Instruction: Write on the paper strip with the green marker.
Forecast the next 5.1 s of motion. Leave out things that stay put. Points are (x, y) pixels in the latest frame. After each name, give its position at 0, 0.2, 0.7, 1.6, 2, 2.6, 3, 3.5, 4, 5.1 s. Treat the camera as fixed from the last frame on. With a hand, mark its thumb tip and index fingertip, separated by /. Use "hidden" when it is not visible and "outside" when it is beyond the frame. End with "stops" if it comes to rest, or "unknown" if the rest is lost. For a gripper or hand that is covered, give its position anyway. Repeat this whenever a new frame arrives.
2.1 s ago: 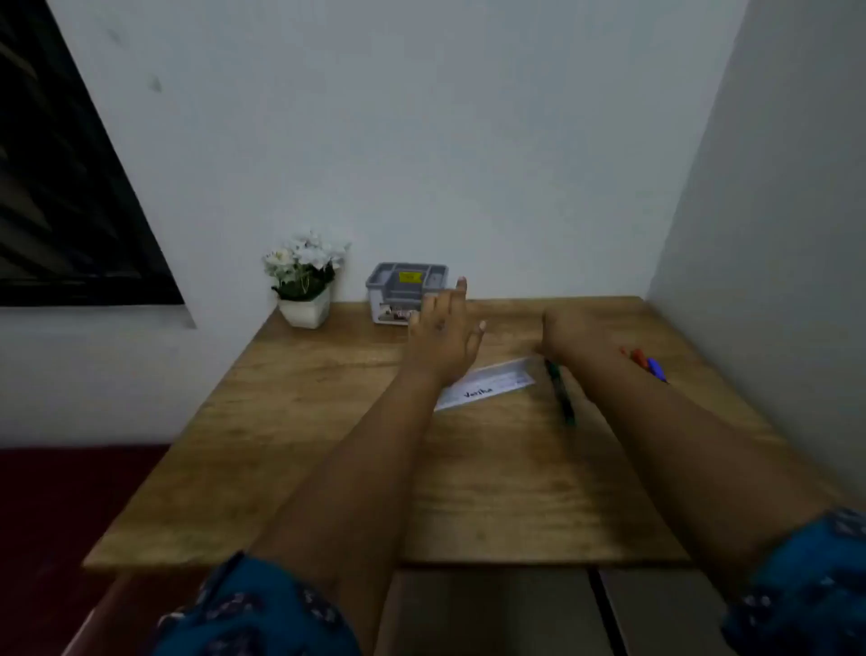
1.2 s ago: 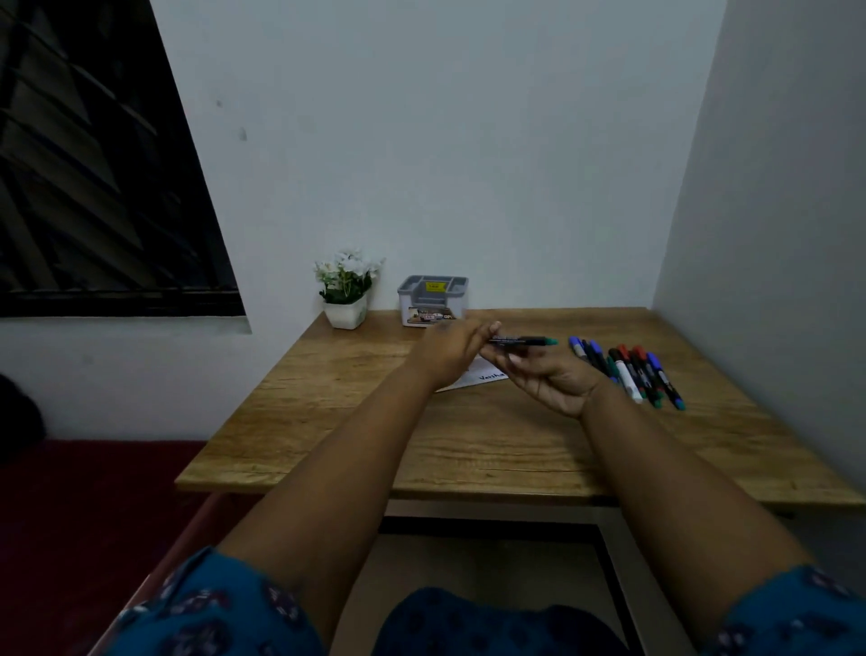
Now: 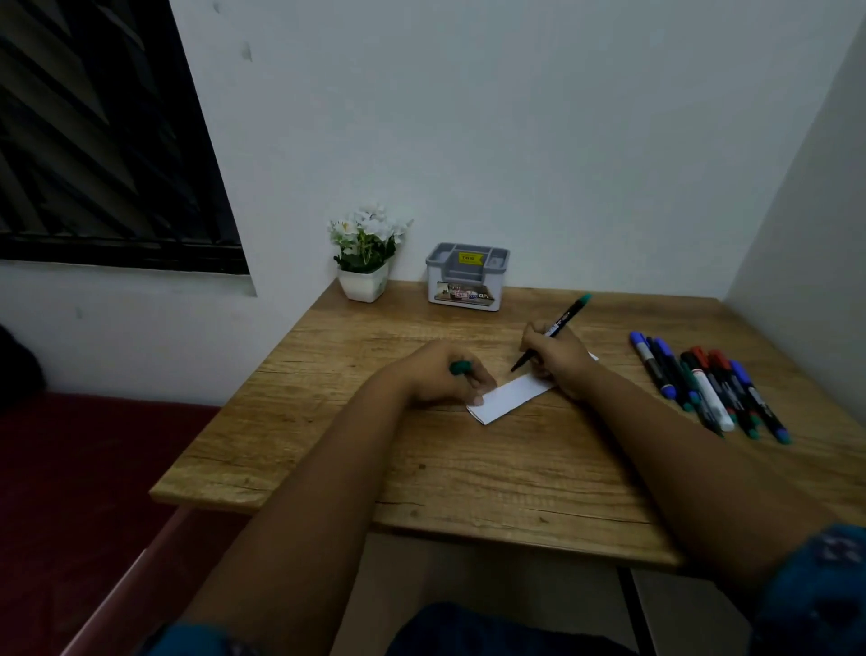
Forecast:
folded white paper strip: (528, 387) (535, 382) (519, 406) stops
green marker: (552, 331) (559, 322) (549, 366) (551, 370) (554, 368) (558, 367) (559, 366) (567, 348) (555, 357) (556, 357)
green marker cap: (461, 368) (467, 373) (472, 375) stops
left hand: (483, 404)/(494, 387) (481, 413)/(504, 395) (492, 413)/(502, 400) (488, 416)/(505, 398) (489, 415)/(506, 397) (488, 416)/(505, 398) (488, 416)/(504, 398) (488, 416)/(507, 398) (499, 419)/(510, 398) (498, 419)/(511, 395)
right hand: (523, 345)/(538, 346) (527, 331)/(533, 338) (507, 386)/(507, 391) (513, 407)/(510, 404) (514, 407)/(511, 402) (517, 402)/(515, 400) (516, 400)/(514, 399) (518, 377)/(518, 382) (521, 390)/(513, 394) (520, 389)/(514, 391)

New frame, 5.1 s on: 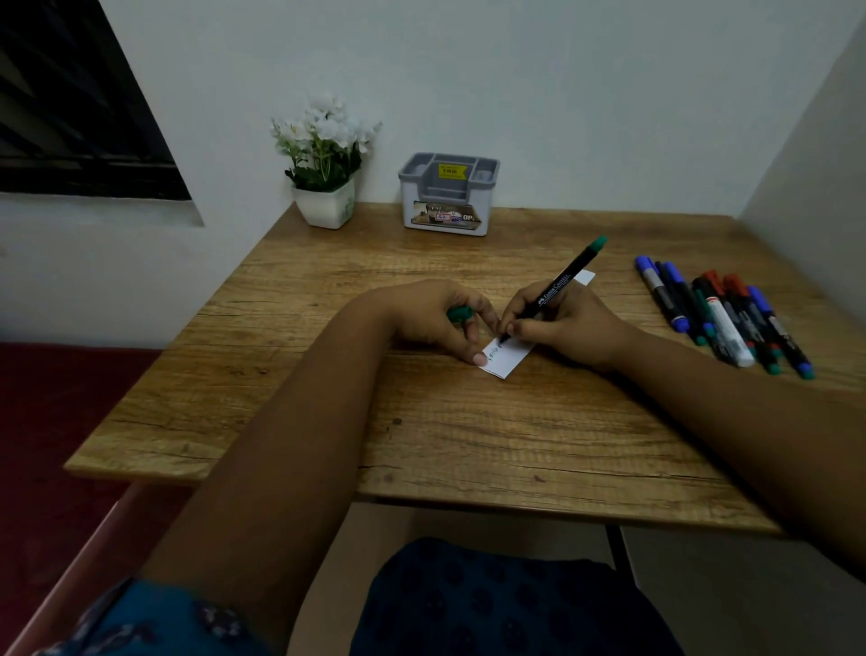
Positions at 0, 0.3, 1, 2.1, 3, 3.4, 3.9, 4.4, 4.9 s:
green marker: (555, 288) (553, 290) (554, 288) (550, 292) (551, 291) (545, 248) (555, 262) (538, 276) (539, 265)
green marker cap: (460, 314) (460, 313) (460, 313) (455, 313) (456, 313) (456, 313) (464, 295) (479, 300) (498, 282)
left hand: (485, 363)/(501, 334) (484, 362)/(497, 334) (484, 363)/(496, 335) (477, 359)/(494, 335) (478, 361)/(495, 336) (480, 361)/(499, 337) (491, 328)/(482, 302) (505, 317)/(494, 293) (495, 287)/(500, 282)
right hand: (511, 326)/(504, 329) (510, 332)/(503, 333) (509, 330)/(503, 330) (505, 333)/(499, 334) (504, 329)/(498, 330) (500, 265)/(503, 284) (509, 272)/(513, 269) (491, 300)/(488, 285) (541, 238)/(519, 268)

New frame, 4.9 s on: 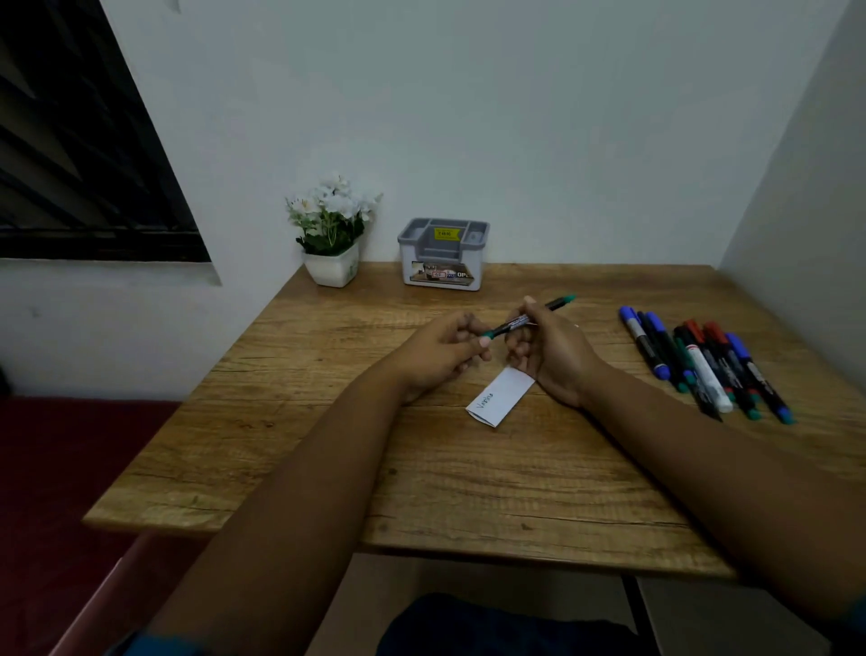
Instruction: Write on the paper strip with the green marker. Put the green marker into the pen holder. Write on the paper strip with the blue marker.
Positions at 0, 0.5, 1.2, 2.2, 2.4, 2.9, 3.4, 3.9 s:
folded white paper strip: (516, 380) (516, 380) (516, 380) (516, 380) (516, 380) (569, 371) (542, 378) (518, 382)
green marker: (522, 321) (504, 305) (394, 212) (420, 230) stops
green marker cap: (486, 337) (460, 298) (387, 200) (416, 219) stops
thick blue marker: (644, 342) (644, 342) (644, 342) (644, 342) (644, 342) (639, 327) (606, 322) (531, 309)
blue marker cap: (628, 317) (628, 317) (628, 317) (628, 317) (628, 317) (628, 314) (588, 301) (504, 316)
left hand: (485, 340)/(489, 336) (481, 303)/(472, 298) (399, 211)/(384, 190) (465, 263)/(413, 237) (512, 288)/(513, 284) (572, 365)/(565, 337) (543, 389)/(553, 362) (520, 387)/(510, 353)
right hand: (526, 295)/(506, 323) (510, 297)/(488, 319) (473, 345)/(486, 343) (492, 339)/(500, 338) (528, 332)/(530, 323) (630, 313)/(625, 306) (610, 314)/(621, 308) (520, 326)/(510, 306)

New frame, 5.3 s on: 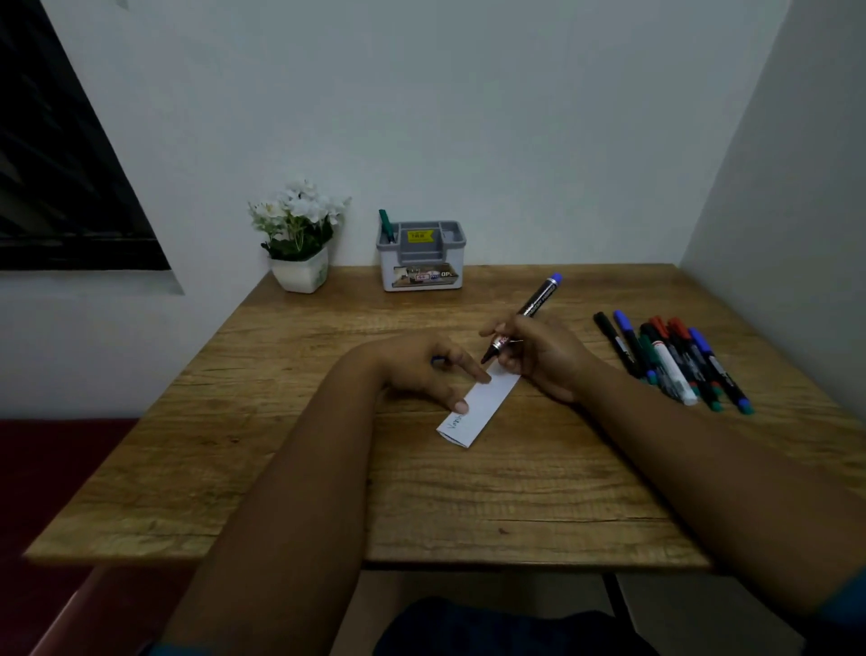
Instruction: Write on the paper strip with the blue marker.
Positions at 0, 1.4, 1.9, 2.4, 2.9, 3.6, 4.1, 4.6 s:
thick blue marker: (524, 315) (515, 351) (516, 350) (526, 332) (520, 349) (522, 349) (524, 348) (516, 312)
left hand: (471, 411)/(494, 378) (455, 423)/(483, 375) (456, 424)/(483, 372) (457, 421)/(478, 378) (469, 407)/(472, 384) (468, 406)/(472, 383) (468, 404)/(473, 382) (470, 406)/(473, 363)
right hand: (498, 330)/(486, 332) (484, 387)/(476, 386) (485, 386)/(477, 383) (485, 358)/(482, 358) (486, 380)/(480, 380) (490, 385)/(483, 383) (493, 382)/(487, 380) (476, 306)/(480, 315)

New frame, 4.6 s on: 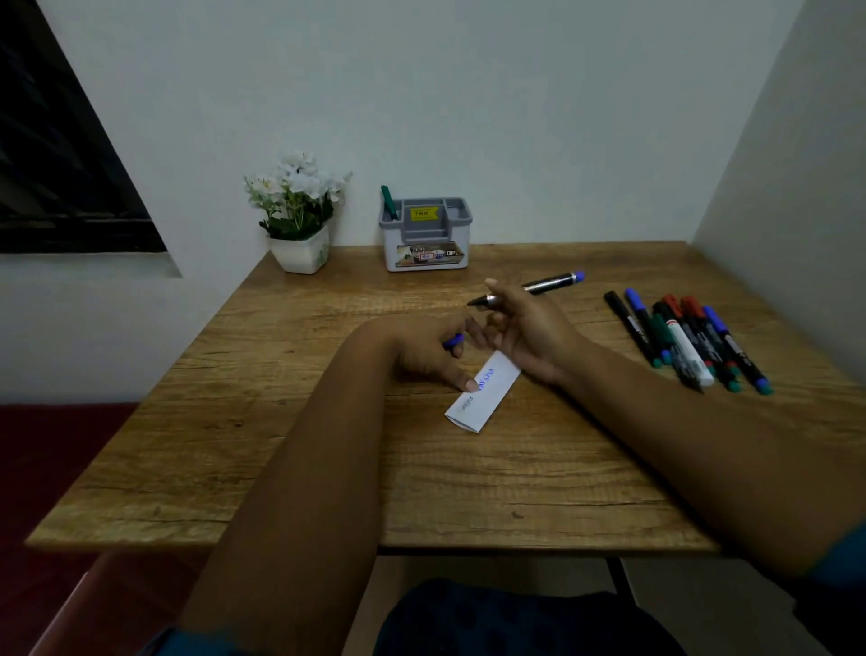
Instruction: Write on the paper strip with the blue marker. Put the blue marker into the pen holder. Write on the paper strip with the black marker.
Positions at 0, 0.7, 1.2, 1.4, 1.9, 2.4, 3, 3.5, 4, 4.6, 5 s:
thick blue marker: (529, 289) (497, 300) (505, 295) (500, 285) (430, 160) (450, 191) (457, 200) stops
blue marker cap: (453, 341) (447, 323) (452, 293) (455, 280) (408, 134) (448, 171) (455, 178) stops
black marker with green end: (632, 329) (632, 329) (632, 329) (632, 329) (632, 329) (632, 329) (613, 308) (596, 290) (535, 290) (538, 297) (555, 280)
black marker cap: (614, 303) (614, 303) (614, 303) (614, 303) (614, 303) (614, 303) (597, 289) (583, 276) (500, 314) (504, 321) (481, 307)
left hand: (480, 387)/(481, 343) (473, 344)/(457, 295) (472, 290)/(470, 278) (464, 288)/(468, 275) (418, 149)/(396, 125) (445, 182)/(446, 162) (508, 293)/(505, 293) (522, 370)/(522, 350) (509, 325)/(508, 294) (503, 325)/(506, 340) (502, 369)/(502, 306)
right hand: (485, 284)/(489, 293) (468, 303)/(467, 305) (478, 294)/(476, 293) (491, 287)/(487, 286) (484, 296)/(480, 285) (483, 300)/(479, 289) (620, 273)/(609, 274) (601, 286)/(595, 286) (510, 300)/(497, 306) (536, 279)/(522, 293) (519, 312)/(526, 301)

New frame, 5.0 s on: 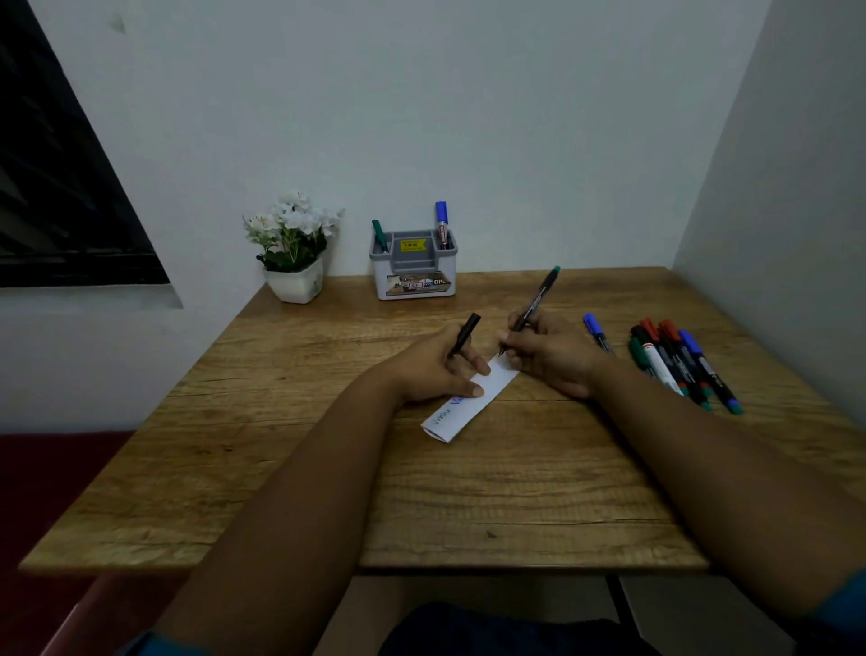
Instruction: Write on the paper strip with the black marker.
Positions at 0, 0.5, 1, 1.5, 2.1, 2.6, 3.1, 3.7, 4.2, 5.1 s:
black marker with green end: (530, 308) (525, 335) (526, 341) (531, 330) (527, 334) (530, 331) (537, 318) (530, 322) (528, 328) (534, 323)
left hand: (483, 394)/(484, 333) (460, 395)/(467, 348) (460, 397)/(467, 352) (460, 397)/(468, 347) (461, 398)/(469, 348) (461, 399)/(469, 351) (463, 399)/(471, 348) (470, 395)/(468, 346) stops
right hand: (499, 338)/(505, 328) (488, 370)/(485, 368) (487, 372)/(485, 371) (498, 364)/(493, 366) (492, 368)/(490, 369) (495, 361)/(492, 364) (499, 339)/(495, 340) (497, 350)/(494, 356) (497, 358)/(494, 361) (500, 355)/(501, 360)

